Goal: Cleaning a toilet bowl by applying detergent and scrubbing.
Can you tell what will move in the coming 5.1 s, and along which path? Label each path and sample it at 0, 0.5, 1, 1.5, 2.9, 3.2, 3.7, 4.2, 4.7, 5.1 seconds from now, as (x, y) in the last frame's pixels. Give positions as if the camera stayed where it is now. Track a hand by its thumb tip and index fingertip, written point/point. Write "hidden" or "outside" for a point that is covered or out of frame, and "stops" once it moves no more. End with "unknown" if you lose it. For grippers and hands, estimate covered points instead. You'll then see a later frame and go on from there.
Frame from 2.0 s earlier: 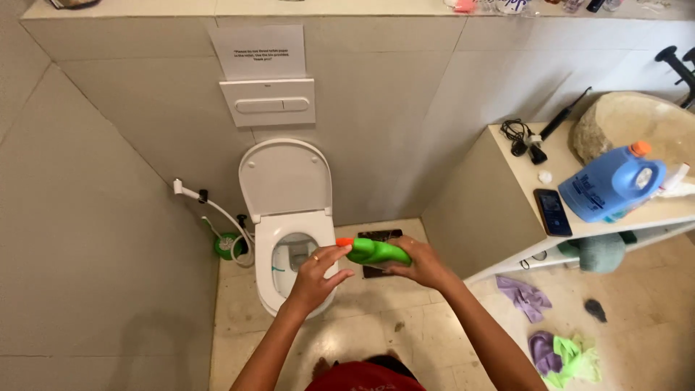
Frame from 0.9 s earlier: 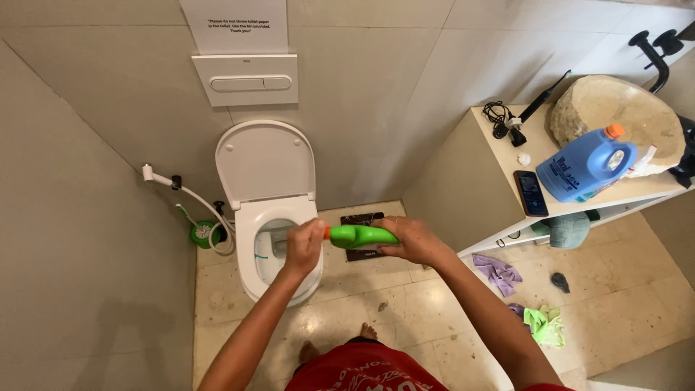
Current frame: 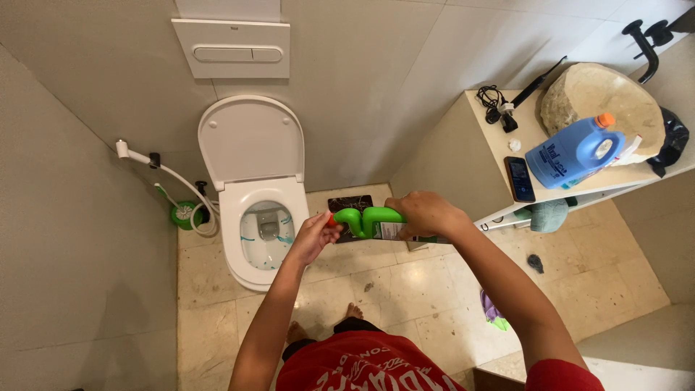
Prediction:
green toilet cleaner bottle: (391, 225) (393, 229) (368, 235) (316, 234) (274, 222) (277, 218) (292, 215) (275, 229) (289, 234) (302, 224)
small red bottle cap: (331, 220) (331, 229) (337, 266) (316, 256) hidden hidden hidden hidden (289, 256) (311, 238)
left hand: (329, 212)/(339, 214) (325, 221)/(334, 221) (330, 258)/(336, 254) (301, 238)/(313, 248) (264, 215)/(269, 227) (271, 204)/(269, 215) (290, 218)/(282, 216) (273, 213)/(265, 227) (281, 243)/(290, 250) (297, 232)/(306, 232)
right hand: (403, 239)/(391, 213) (401, 242)/(393, 214) (359, 241)/(357, 233) (303, 230)/(311, 237) (270, 215)/(273, 223) (280, 213)/(278, 220) (293, 227)/(289, 229) (283, 223)/(283, 227) (279, 229)/(291, 216) (291, 224)/(293, 218)

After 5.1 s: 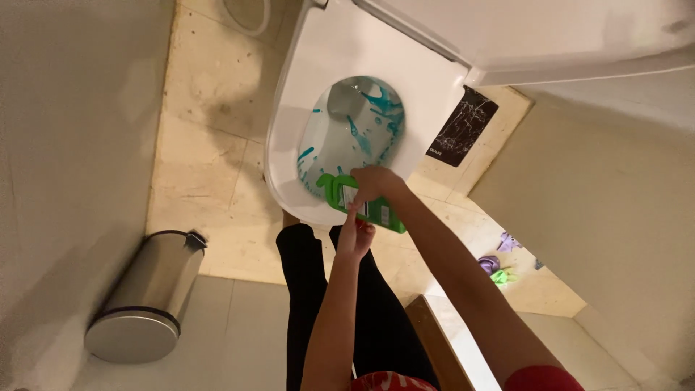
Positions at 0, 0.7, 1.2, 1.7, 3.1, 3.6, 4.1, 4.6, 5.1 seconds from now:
green toilet cleaner bottle: (364, 203) (351, 220) (310, 216) (323, 222) (310, 224) (321, 234) (322, 247) (345, 224) (334, 236)
small red bottle cap: (366, 226) hidden hidden hidden hidden (306, 284) (305, 267) (304, 251) (302, 247)
left hand: (349, 204)/(362, 209) (321, 213)/(331, 216) (328, 244)/(297, 227) (314, 254)/(324, 232) (309, 246)/(313, 238) (294, 265)/(301, 260) (312, 235)/(313, 233) (295, 227)/(311, 232) (316, 222)/(328, 224)
right hand: (353, 210)/(355, 184) (344, 213)/(350, 205) (326, 212)/(303, 209) (328, 236)/(330, 220) (311, 244)/(319, 225) (332, 226)/(324, 225) (326, 239)/(322, 233) (344, 222)/(349, 218) (332, 234)/(348, 225)

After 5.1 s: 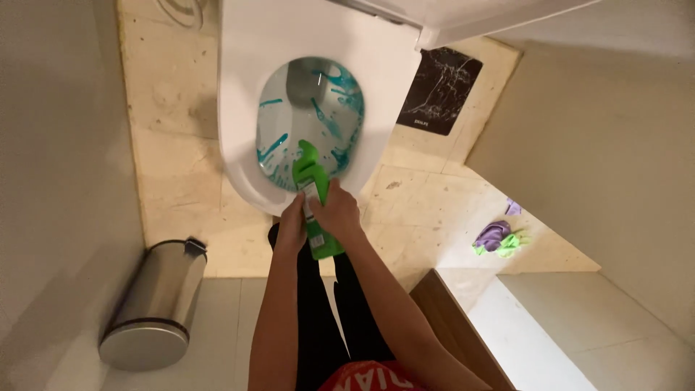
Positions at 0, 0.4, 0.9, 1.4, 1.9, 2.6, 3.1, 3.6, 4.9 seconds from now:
green toilet cleaner bottle: (317, 203) (308, 194) (335, 160) (327, 219) (320, 275) outside outside outside outside
small red bottle cap: (287, 220) (285, 217) (283, 214) (264, 234) (237, 263) outside outside outside outside
left hand: (296, 191)/(311, 192) (293, 178)/(302, 178) (267, 198)/(287, 200) (283, 223)/(290, 219) (225, 261)/(232, 259) outside outside outside outside
right hand: (312, 200)/(330, 190) (308, 186)/(309, 181) (340, 153)/(346, 151) (325, 210)/(333, 205) (320, 280)/(312, 253) outside/(250, 379) outside outside outside

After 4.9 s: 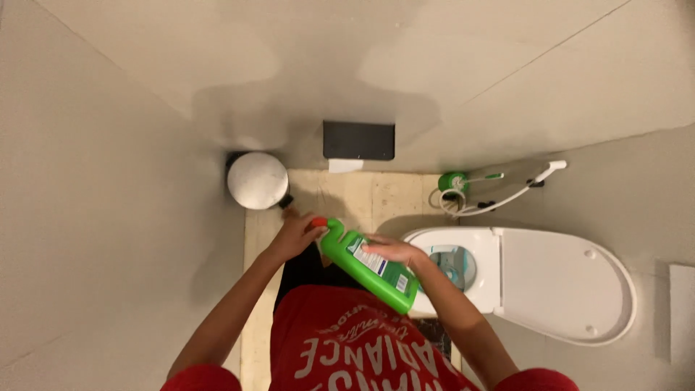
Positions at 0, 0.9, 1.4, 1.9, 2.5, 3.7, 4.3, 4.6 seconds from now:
green toilet cleaner bottle: (371, 268) (361, 260) (294, 213) hidden hidden hidden hidden hidden
small red bottle cap: (319, 223) (308, 230) (307, 186) hidden hidden hidden hidden hidden
left hand: (324, 229)/(321, 223) (316, 232)/(317, 229) (288, 236)/(292, 249) (338, 233)/(331, 228) (372, 312)/(373, 309) outside outside outside
right hand: (361, 247)/(361, 235) (359, 234)/(349, 241) (403, 233)/(399, 234) (389, 250)/(386, 251) (397, 365)/(390, 357) outside outside outside

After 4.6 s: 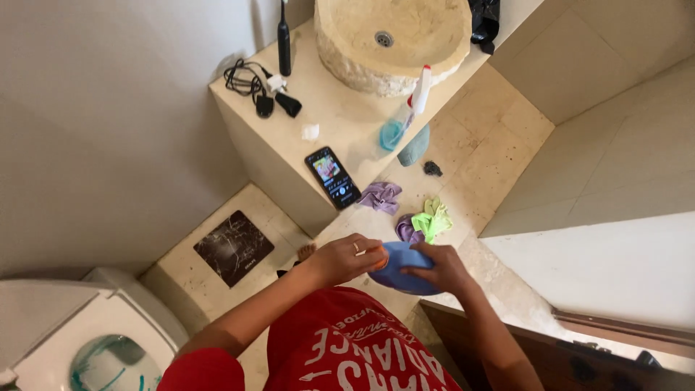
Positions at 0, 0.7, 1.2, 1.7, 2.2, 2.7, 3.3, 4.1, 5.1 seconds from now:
blue detergent jug: (406, 268) (289, 368) outside outside outside outside outside outside outside
orange jug cap: (379, 258) outside outside outside outside outside outside outside outside
left hand: (375, 266)/(383, 256) outside/(234, 383) outside outside outside outside outside outside outside
right hand: (404, 273)/(410, 249) outside/(258, 364) outside outside outside outside outside outside outside

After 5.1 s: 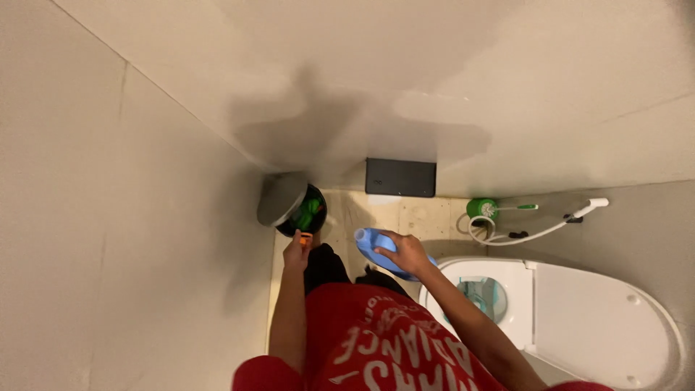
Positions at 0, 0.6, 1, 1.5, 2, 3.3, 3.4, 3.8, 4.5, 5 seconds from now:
blue detergent jug: (393, 254) (371, 231) (372, 236) (379, 242) (416, 304) (426, 322) (427, 319) (423, 315) (425, 308) (402, 321)
orange jug cap: (305, 239) (332, 222) (335, 228) (335, 220) (379, 252) (416, 260) (417, 259) (414, 254) stops
small white jug plug: (361, 235) (354, 229) (350, 226) (344, 221) (391, 260) (425, 271) (426, 269) (423, 265) (419, 261) (414, 265)
left hand: (302, 224)/(306, 233) (342, 226)/(339, 212) (337, 234)/(334, 225) (344, 229)/(346, 221) (389, 262)/(394, 255) (425, 272)/(424, 269) (426, 270)/(425, 267) (423, 265)/(422, 263) (421, 262)/(418, 260) (416, 265)/(415, 262)
right hand: (374, 251)/(379, 231) (350, 237)/(354, 218) (348, 240)/(351, 221) (362, 242)/(368, 223) (415, 289)/(427, 285) (440, 298)/(442, 309) (442, 296)/(445, 307) (438, 293)/(438, 306) (443, 290)/(441, 305) (421, 302)/(418, 315)

